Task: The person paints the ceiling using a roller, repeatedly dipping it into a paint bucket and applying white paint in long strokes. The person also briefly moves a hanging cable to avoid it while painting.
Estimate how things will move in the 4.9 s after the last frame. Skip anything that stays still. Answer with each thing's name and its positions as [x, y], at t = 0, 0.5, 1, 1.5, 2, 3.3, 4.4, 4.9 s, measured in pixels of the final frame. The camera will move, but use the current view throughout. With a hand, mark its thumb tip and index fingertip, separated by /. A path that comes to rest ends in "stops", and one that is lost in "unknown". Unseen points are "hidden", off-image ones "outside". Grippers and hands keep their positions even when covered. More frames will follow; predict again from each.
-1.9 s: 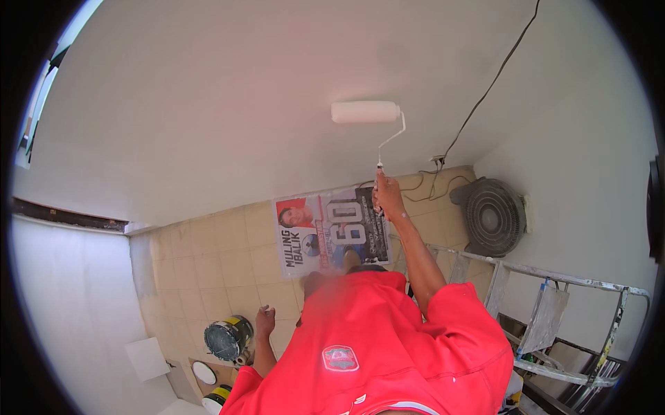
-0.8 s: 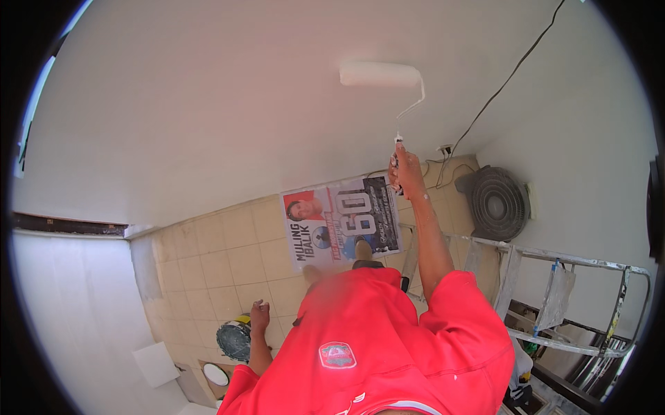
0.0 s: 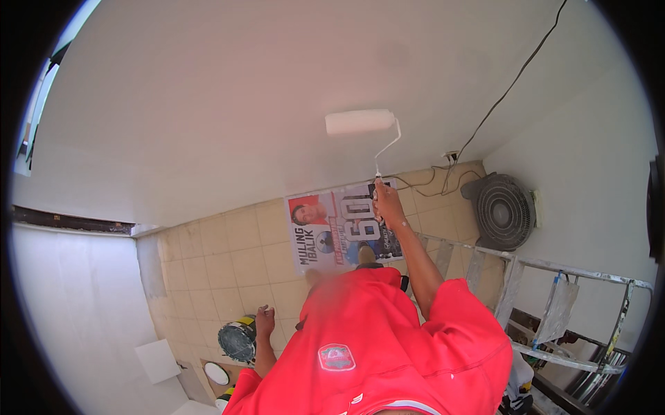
white paint roller: [359, 121] [358, 105] [349, 102] [342, 107] [327, 99] [376, 97] [386, 64] [361, 84]
right hand: [379, 179]/[378, 198] [370, 165]/[368, 186] [365, 165]/[364, 188] [360, 168]/[358, 191] [352, 163]/[351, 185] [392, 161]/[388, 183] [408, 146]/[402, 171] [380, 165]/[381, 161]

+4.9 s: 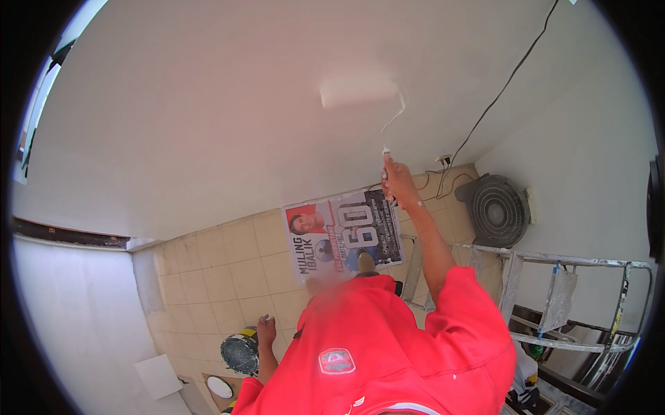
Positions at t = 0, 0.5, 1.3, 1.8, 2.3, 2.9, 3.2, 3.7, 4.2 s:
white paint roller: [359, 93] [335, 152] [312, 132] [304, 116] [304, 159] [317, 92] [326, 94] [312, 86] [300, 94]
left hand: [272, 318]/[267, 315] [271, 322]/[266, 321] [259, 326]/[255, 324] [254, 331]/[250, 329] [244, 327]/[240, 324] [257, 318]/[254, 316] [251, 319]/[247, 316] [255, 315]/[251, 313] [258, 319]/[253, 315]
right hand: [380, 170]/[381, 167] [357, 194]/[358, 213] [326, 187]/[328, 206] [322, 185]/[319, 196] [322, 195]/[322, 216] [334, 164]/[331, 188] [338, 165]/[331, 189] [333, 165]/[329, 184] [323, 166]/[323, 191]

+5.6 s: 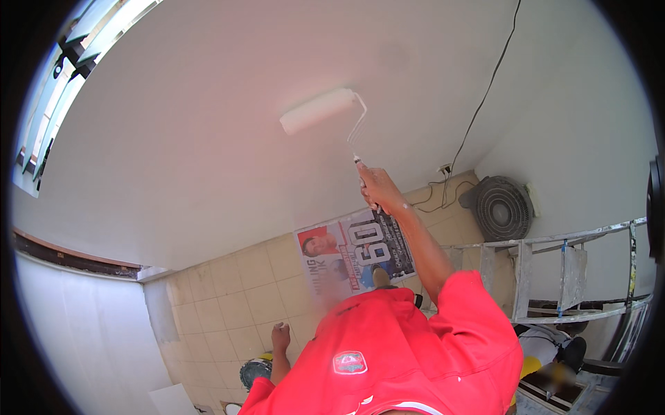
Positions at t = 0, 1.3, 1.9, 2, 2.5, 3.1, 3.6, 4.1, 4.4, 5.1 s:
white paint roller: [318, 110] [334, 101] [374, 97] [376, 100] [403, 101] [398, 105] [407, 90] [404, 13] [408, 44] [422, 61]
left hand: [286, 325]/[282, 323] [285, 328]/[280, 327] [292, 321]/[287, 320] [294, 317]/[288, 316] [310, 322]/[303, 322] [314, 317]/[307, 316] [316, 317]/[309, 318] [316, 310]/[308, 310] [314, 309]/[308, 309] [298, 315]/[292, 314]
right hand: [359, 164]/[365, 186] [371, 164]/[372, 186] [393, 165]/[389, 173] [393, 165]/[391, 175] [422, 158]/[421, 177] [417, 158]/[418, 177] [429, 148]/[428, 167] [434, 92]/[434, 119] [433, 111]/[429, 136] [438, 135]/[435, 156]

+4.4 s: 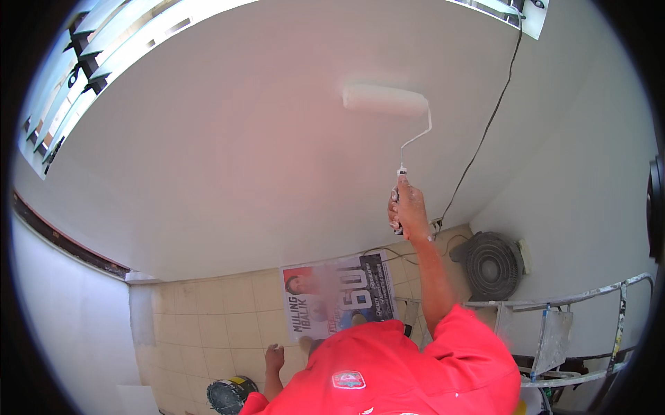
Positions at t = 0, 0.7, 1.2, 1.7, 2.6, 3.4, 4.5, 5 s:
white paint roller: [386, 101] [401, 118] [411, 116] [271, 149] [209, 120] [206, 121] [228, 169] [232, 180]
left hand: [281, 346]/[276, 345] [265, 348]/[260, 347] [271, 341]/[265, 340] [256, 352]/[253, 351] [226, 346]/[225, 344] [211, 345]/[210, 344] [204, 336]/[202, 334] [198, 338]/[197, 336]
right hand: [404, 173]/[397, 199] [410, 197]/[404, 219] [424, 190]/[418, 208] [303, 229]/[302, 248] [232, 203]/[235, 229] [221, 210]/[227, 228] [236, 239]/[244, 253] [239, 248]/[245, 262]

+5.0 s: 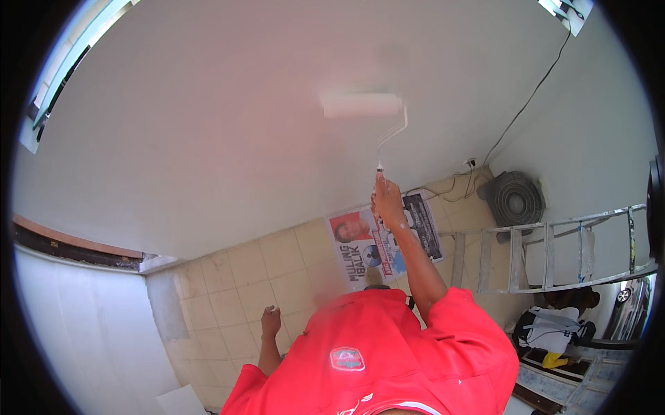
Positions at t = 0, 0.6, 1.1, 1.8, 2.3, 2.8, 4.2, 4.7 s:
white paint roller: [363, 105] [360, 125] [364, 136] [346, 130] [335, 145] [330, 153] [342, 119] [338, 106]
left hand: [279, 307]/[274, 306] [276, 291]/[272, 288] [275, 315]/[272, 315] [277, 321]/[273, 320] [275, 330]/[270, 328] [275, 334]/[271, 333] [276, 328]/[272, 327] [277, 322]/[274, 322]
right hand: [376, 177]/[378, 193] [364, 192]/[359, 212] [372, 206]/[370, 210] [360, 189]/[361, 204] [349, 211]/[350, 200] [341, 210]/[344, 213] [359, 186]/[357, 208] [352, 176]/[351, 193]

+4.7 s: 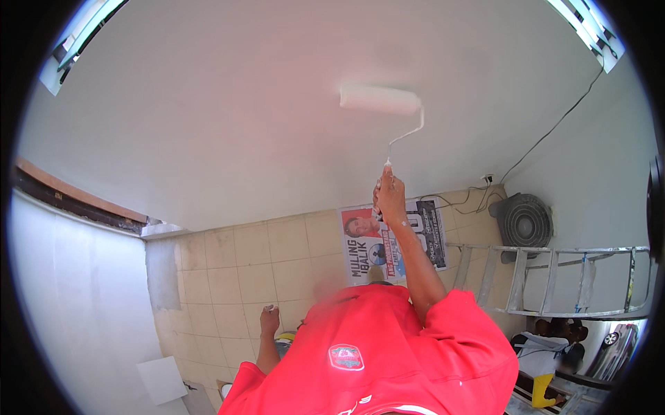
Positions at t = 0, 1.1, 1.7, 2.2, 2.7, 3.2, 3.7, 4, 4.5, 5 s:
white paint roller: [380, 100] [364, 116] [335, 126] [335, 119] [316, 138] [302, 128] [296, 135] [292, 119] [292, 91] [304, 88]
left hand: [276, 306]/[272, 306] [273, 317]/[268, 315] [262, 317]/[258, 314] [251, 325]/[247, 322] [257, 325]/[255, 325] [259, 311]/[257, 311] [259, 325]/[256, 325] [257, 321]/[255, 321] [258, 316]/[258, 318] [257, 321]/[258, 323]
right hand: [383, 170]/[379, 188] [373, 179]/[370, 201] [349, 185]/[343, 209] [335, 193]/[334, 200] [323, 204]/[318, 209] [318, 188]/[315, 208] [310, 191]/[309, 210] [307, 183]/[305, 206] [312, 165]/[311, 190] [318, 161]/[314, 187]

